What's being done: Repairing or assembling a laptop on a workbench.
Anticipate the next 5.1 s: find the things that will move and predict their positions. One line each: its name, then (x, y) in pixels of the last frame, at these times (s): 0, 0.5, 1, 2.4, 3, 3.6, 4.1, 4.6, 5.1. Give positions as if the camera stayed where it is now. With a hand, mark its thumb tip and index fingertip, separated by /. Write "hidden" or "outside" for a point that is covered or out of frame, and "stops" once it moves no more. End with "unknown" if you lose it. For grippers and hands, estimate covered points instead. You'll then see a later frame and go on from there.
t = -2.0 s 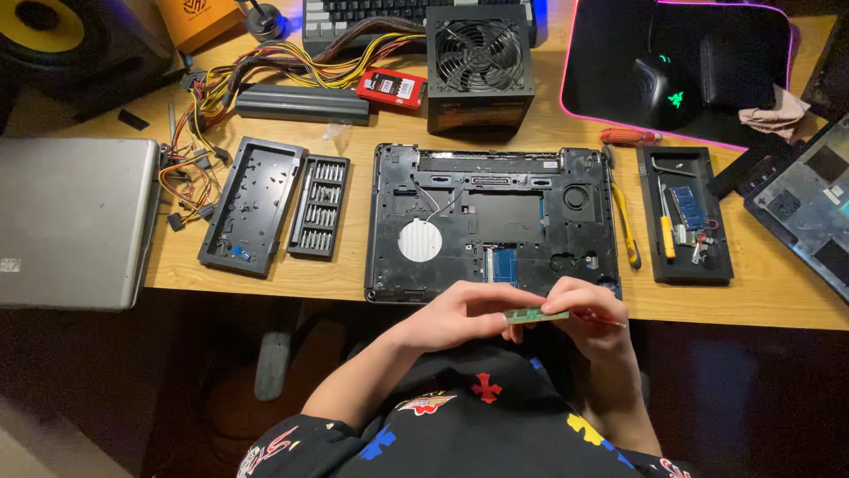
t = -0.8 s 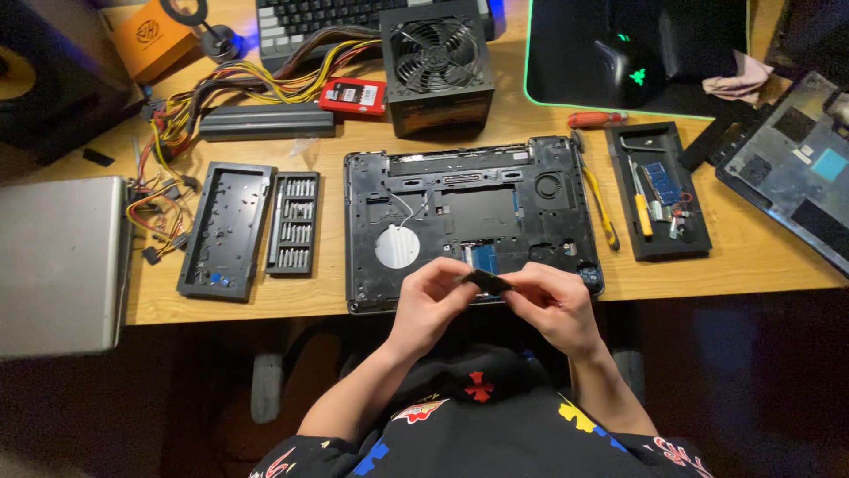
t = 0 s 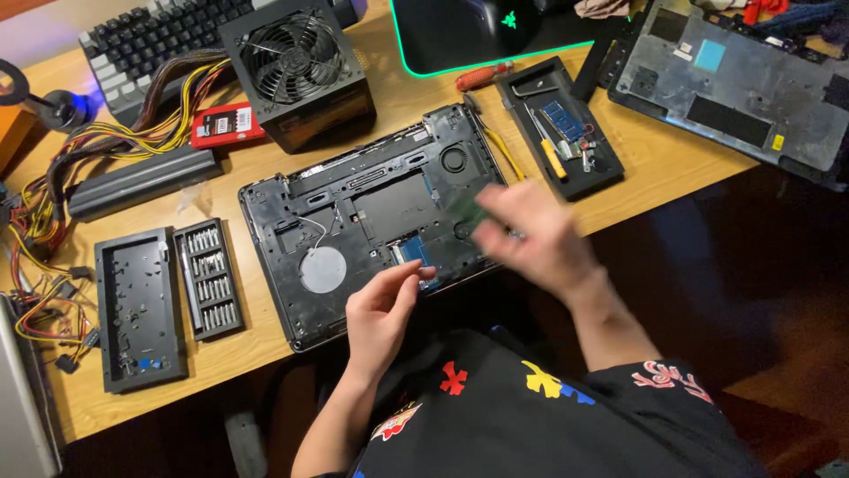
green RAM module: (468, 212) (551, 141) stops
thin red tool: (516, 235) (596, 119) (429, 276) (231, 256) (176, 266) (424, 265) hidden hidden hidden
left hand: (413, 281)/(419, 264) (399, 278)/(403, 288) (418, 290)/(411, 268) (231, 265)/(225, 257) (180, 274)/(168, 267) (408, 295)/(405, 274) (442, 302)/(442, 271) (332, 276)/(332, 257) (253, 267)/(247, 249)
right hand: (482, 227)/(487, 197) (583, 117)/(593, 98) (450, 284)/(436, 261) (440, 260)/(431, 260) (445, 259)/(435, 257) (429, 287)/(422, 276) (493, 211)/(505, 194) (511, 165)/(517, 158) (529, 174)/(523, 170)

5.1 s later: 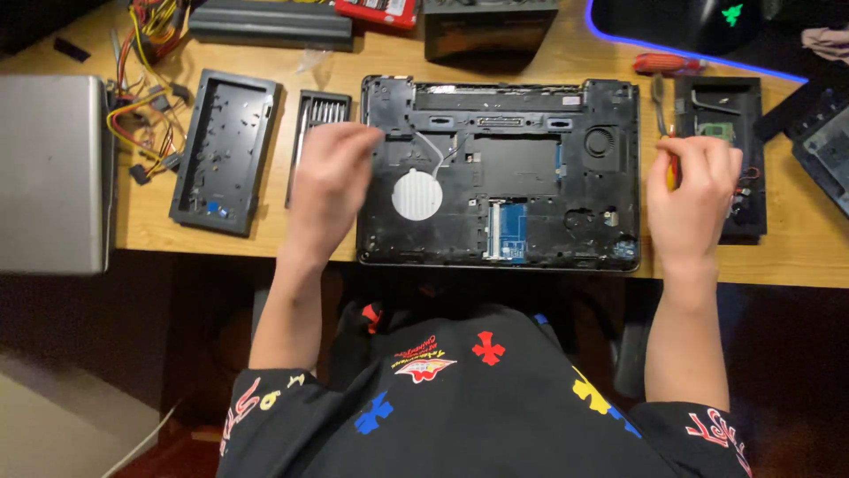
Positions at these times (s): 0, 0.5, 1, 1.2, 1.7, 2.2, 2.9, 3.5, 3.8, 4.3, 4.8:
black Dell laptop: (500, 173) (500, 173) (500, 173) (500, 173) (494, 177) (492, 173) (493, 170) (486, 175) (486, 175) (624, 165) (451, 115)
left hand: (362, 147)/(368, 125) (449, 250)/(444, 189) (431, 280)/(440, 208) (431, 270)/(425, 205) (360, 211)/(355, 183) (360, 221)/(350, 191) (401, 239)/(396, 200) (492, 249)/(531, 209) (495, 251)/(533, 212) (553, 302)/(581, 204) (476, 260)/(476, 240)
right hand: (669, 169)/(665, 162) (521, 261)/(523, 203) (528, 276)/(531, 214) (592, 239)/(602, 200) (599, 228)/(610, 193) (601, 227)/(611, 194) (604, 226)/(618, 190) (601, 232)/(620, 198) (645, 234)/(640, 204) (680, 213)/(674, 152) (580, 144)/(588, 105)

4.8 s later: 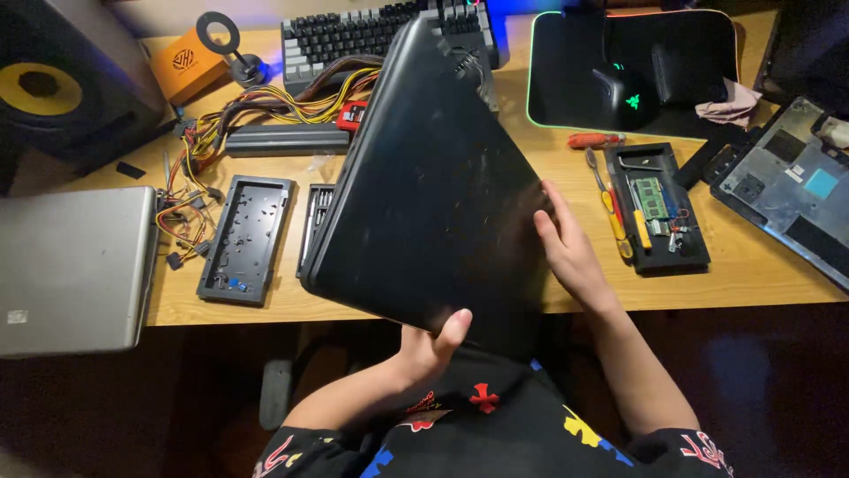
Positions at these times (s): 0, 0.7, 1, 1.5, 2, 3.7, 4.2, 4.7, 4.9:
black Dell laptop: (431, 199) (482, 248) (477, 246) (477, 246) (476, 248) (478, 228) (477, 232) (483, 240) (483, 240)
left hand: (465, 319)/(464, 302) (461, 339)/(469, 332) (454, 331)/(463, 320) (463, 339)/(482, 340) (460, 343)/(472, 344) (474, 311)/(493, 335) (471, 315)/(483, 339) (494, 370)/(513, 361) (485, 358)/(498, 319)
right hand: (540, 213)/(543, 183) (544, 202)/(551, 174) (541, 206)/(547, 178) (531, 205)/(537, 180) (490, 342)/(464, 288) unknown

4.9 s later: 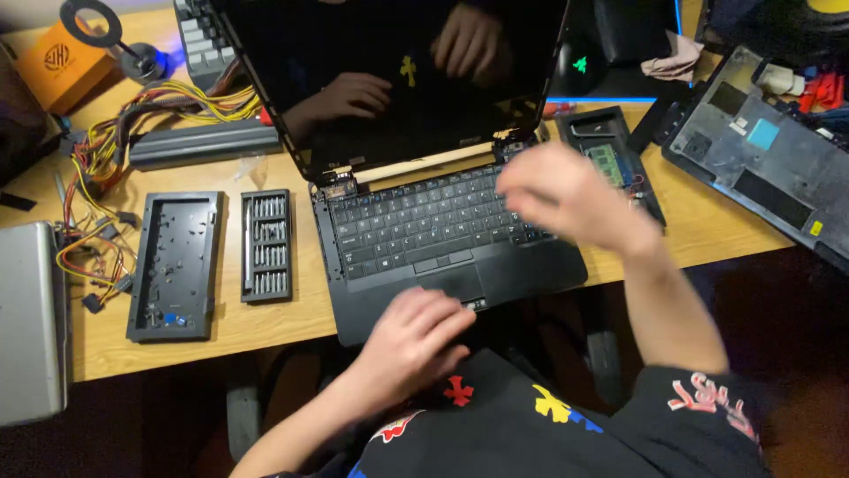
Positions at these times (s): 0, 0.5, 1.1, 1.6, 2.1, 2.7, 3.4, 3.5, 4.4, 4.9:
silver precision screwdriver: (248, 247) (248, 247) (248, 247) (248, 247) (248, 247) (248, 247) hidden hidden (240, 251) (467, 298)
left hand: (461, 352)/(469, 313) (438, 321)/(441, 273) (436, 321)/(441, 272) (445, 283)/(440, 244) (437, 282)/(436, 245) (434, 279)/(432, 248) (261, 231)/(249, 224) (257, 231)/(249, 214) (265, 227)/(255, 221) (447, 307)/(438, 304)
right hand: (512, 203)/(506, 185) (514, 267)/(515, 249) (597, 224)/(597, 219) (587, 225)/(598, 222) (600, 213)/(608, 213) (594, 212)/(595, 209) (598, 218)/(596, 212) (597, 218)/(595, 211) (587, 206)/(588, 202) (503, 313)/(497, 291)

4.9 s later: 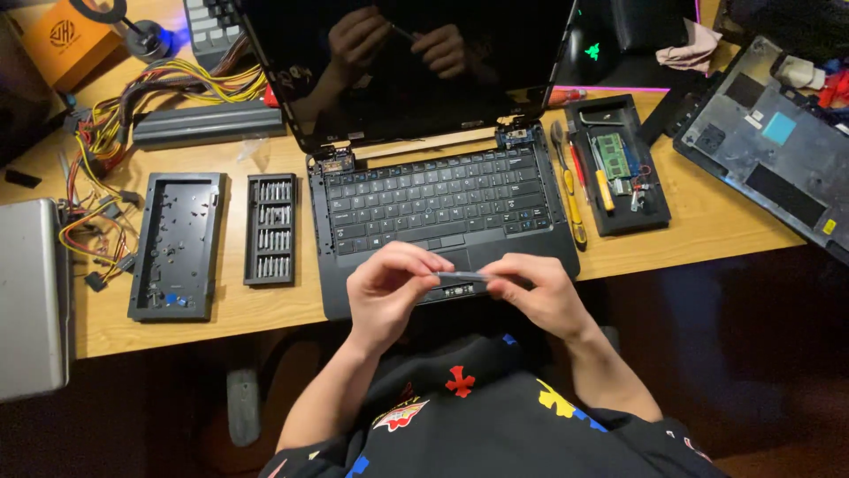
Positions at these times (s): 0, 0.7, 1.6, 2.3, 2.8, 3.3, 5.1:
silver precision screwdriver: (459, 276) (472, 271) (547, 130) (542, 117) (542, 120) (532, 118) hidden
left hand: (436, 278)/(426, 275) (435, 276)/(439, 274) (512, 214)/(515, 179) stops
right hand: (493, 289)/(489, 268) (501, 265)/(493, 263) (544, 131)/(556, 127) (542, 118)/(551, 111) (542, 120)/(551, 115) (528, 119)/(537, 113) unknown

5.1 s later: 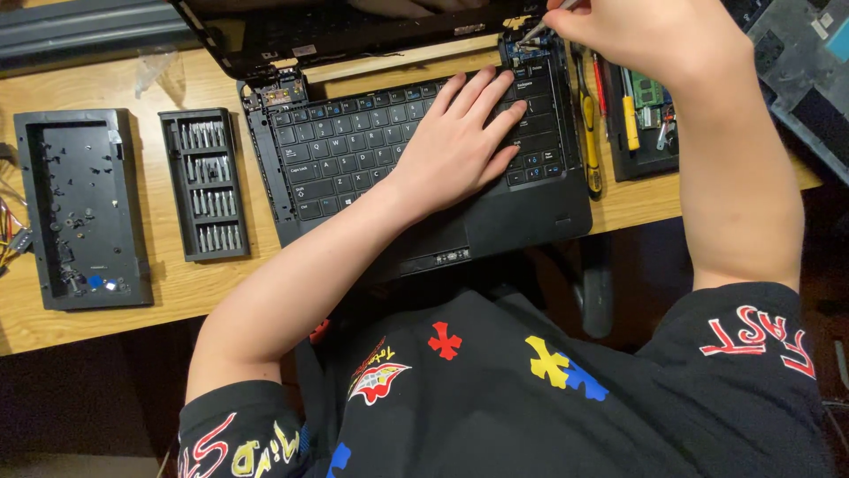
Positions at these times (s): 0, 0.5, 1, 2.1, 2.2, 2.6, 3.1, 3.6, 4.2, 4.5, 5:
silver precision screwdriver: hidden hidden hidden (549, 16) (558, 10) (566, 10) (583, 16) (583, 118) stops

